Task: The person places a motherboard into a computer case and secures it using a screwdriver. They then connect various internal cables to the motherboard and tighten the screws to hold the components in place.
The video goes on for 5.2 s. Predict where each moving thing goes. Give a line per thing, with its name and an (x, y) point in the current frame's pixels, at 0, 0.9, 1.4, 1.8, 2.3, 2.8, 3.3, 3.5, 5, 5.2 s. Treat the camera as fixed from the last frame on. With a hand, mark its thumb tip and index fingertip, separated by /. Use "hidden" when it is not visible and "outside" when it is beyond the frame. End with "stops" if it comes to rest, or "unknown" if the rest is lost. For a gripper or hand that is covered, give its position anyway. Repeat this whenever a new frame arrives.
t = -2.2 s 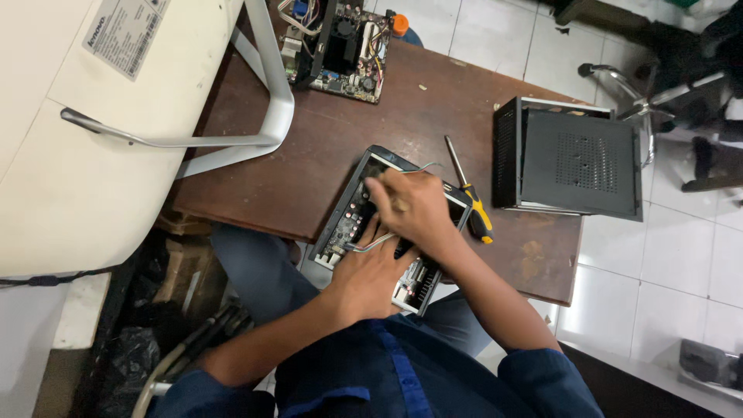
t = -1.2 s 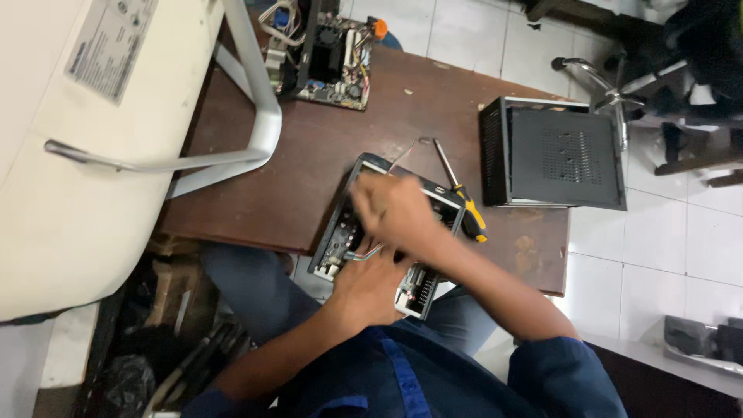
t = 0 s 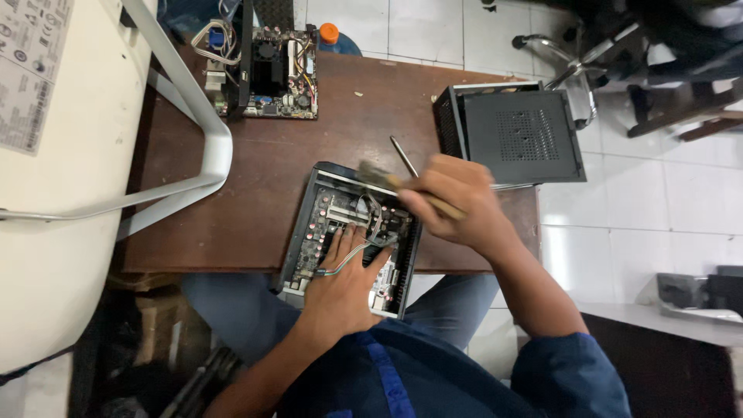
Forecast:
wooden-handled paintbrush: (406, 189) (456, 182) (393, 157) stops
motherboard with fan and black panel: (267, 70) (267, 70) (267, 70) (267, 70) (274, 68) (317, 88) stops
left hand: (379, 322)/(386, 252) (379, 319)/(389, 245) (381, 326)/(384, 250) (276, 120)/(271, 100) (291, 72)/(237, 32) (333, 100)/(286, 59) (235, 31)/(228, 22) (211, 39)/(207, 35) (251, 45)/(253, 38) (225, 44)/outside
right hand: (399, 196)/(404, 196) (466, 195)/(471, 184) (420, 182)/(398, 170) (429, 193)/(396, 175) (419, 196)/(397, 178) (422, 196)/(399, 180) (423, 199)/(401, 173) (427, 189)/(405, 165) (419, 196)/(401, 176) (420, 195)/(400, 176)

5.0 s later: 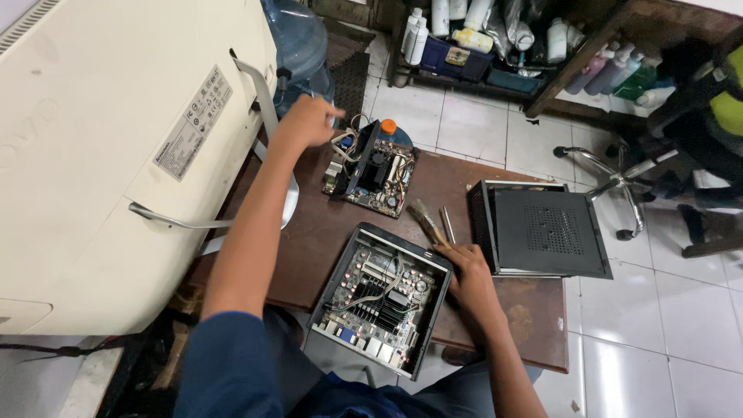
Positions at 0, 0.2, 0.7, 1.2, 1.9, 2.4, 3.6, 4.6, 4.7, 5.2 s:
yellow and black screwdriver: (449, 228) (449, 228) (453, 245) (458, 265) (487, 280) (477, 299) (462, 296) (459, 282) stops
small silver screw: hidden hidden (338, 215) (330, 213) (374, 262) (378, 271) (374, 268) (378, 265) stops
left hand: (330, 133)/(333, 129) (317, 132)/(319, 89) (339, 216)/(326, 202) (334, 215)/(330, 212) (375, 265)/(361, 235) (379, 271)/(363, 239) (374, 265)/(376, 255) (375, 262)/(379, 244) stops
right hand: (448, 270)/(433, 250) (448, 270)/(432, 250) (455, 271)/(450, 227) (461, 285)/(476, 244) (525, 302)/(568, 302) (513, 325)/(559, 316) (477, 308)/(499, 297) (471, 287)/(493, 279) stops

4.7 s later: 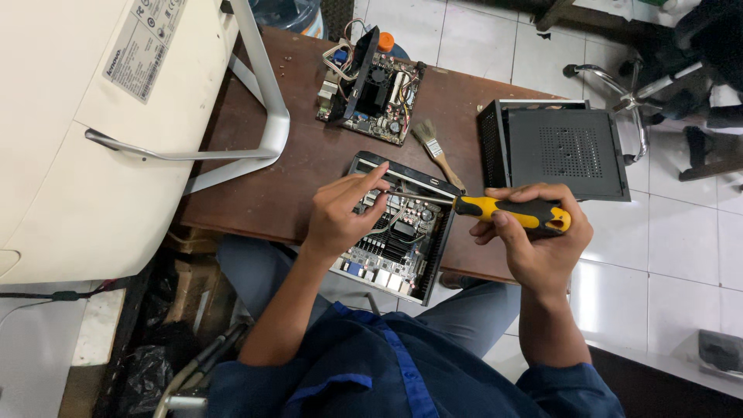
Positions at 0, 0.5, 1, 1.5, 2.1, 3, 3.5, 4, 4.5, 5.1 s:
yellow and black screwdriver: (478, 207) (477, 205) (469, 189) (433, 178) (420, 169) (407, 163) (390, 157) (368, 142) (370, 144) (377, 147)
left hand: (384, 190)/(389, 168) (386, 188)/(386, 162) (420, 310)/(411, 220) (400, 307)/(414, 225) stops
right hand: (493, 211)/(517, 202) (492, 209)/(514, 201) (488, 191)/(513, 183) (431, 175)/(451, 168) (410, 167)/(428, 160) (396, 163)/(410, 151) (384, 158)/(404, 130) (351, 128)/(372, 128) (376, 140)/(353, 120) (372, 131)/(390, 119)

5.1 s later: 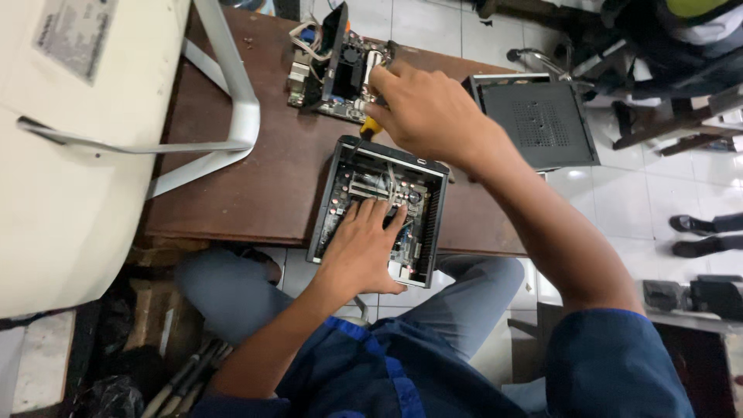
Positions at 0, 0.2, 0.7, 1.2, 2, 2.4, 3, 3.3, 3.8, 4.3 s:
yellow and black screwdriver: (371, 125) (373, 121) (363, 131) (351, 127) (329, 137) (358, 129) (368, 124) (346, 128) (357, 122) (356, 120)
right hand: (366, 108)/(382, 95) (399, 118)/(373, 98) (358, 119)/(369, 103) (358, 121)/(347, 92) (308, 122)/(320, 110) (341, 99)/(358, 113) (358, 75)/(371, 102) (352, 101)/(322, 121) (348, 60)/(363, 94) (358, 74)/(344, 110)

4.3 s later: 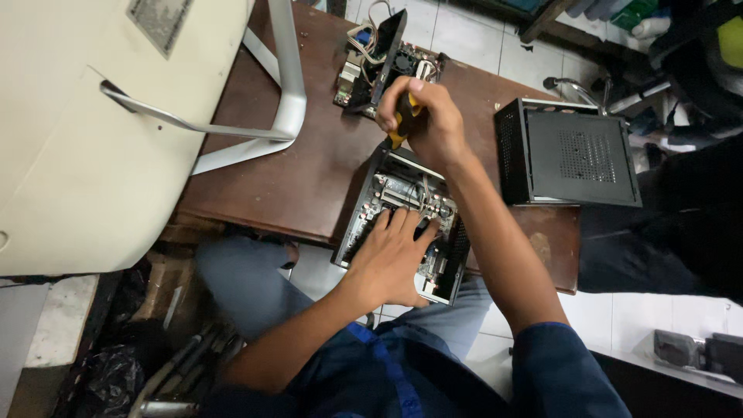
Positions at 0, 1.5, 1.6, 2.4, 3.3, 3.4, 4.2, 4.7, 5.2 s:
yellow and black screwdriver: (399, 128) (393, 135) (398, 131) (408, 143) (405, 118) (412, 116) (401, 124) (403, 114) (408, 146)
right hand: (409, 82)/(388, 117) (384, 121)/(378, 144) (392, 115)/(392, 135) (406, 102)/(389, 157) (391, 97)/(392, 138) (404, 85)/(404, 123) (407, 105)/(400, 111) (401, 81)/(407, 114) (416, 110)/(390, 140)

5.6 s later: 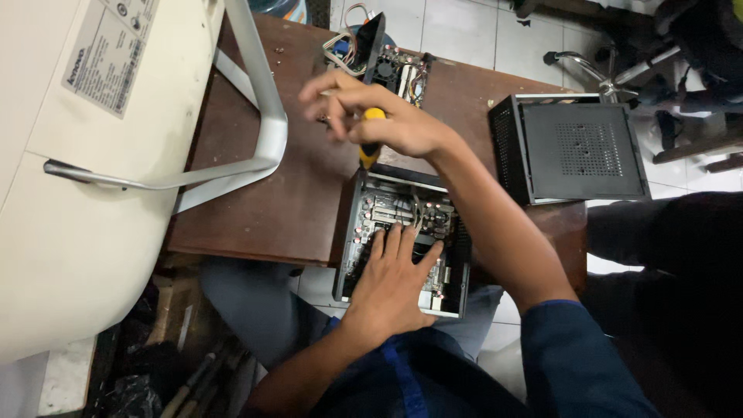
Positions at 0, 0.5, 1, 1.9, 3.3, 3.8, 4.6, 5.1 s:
yellow and black screwdriver: (369, 149) (388, 129) (388, 165) (372, 166) (593, 216) (497, 222) stops
left hand: (435, 322)/(440, 242) (435, 320)/(442, 244) (435, 320)/(440, 250) (437, 316)/(439, 247) (439, 320)/(441, 242) (439, 317)/(447, 241) (441, 313)/(444, 238) (389, 171)/(375, 159)
right hand: (358, 141)/(346, 143) (363, 95)/(369, 146) (377, 143)/(356, 153) (391, 102)/(389, 137) (563, 191)/(557, 196) (470, 213)/(481, 194) stops

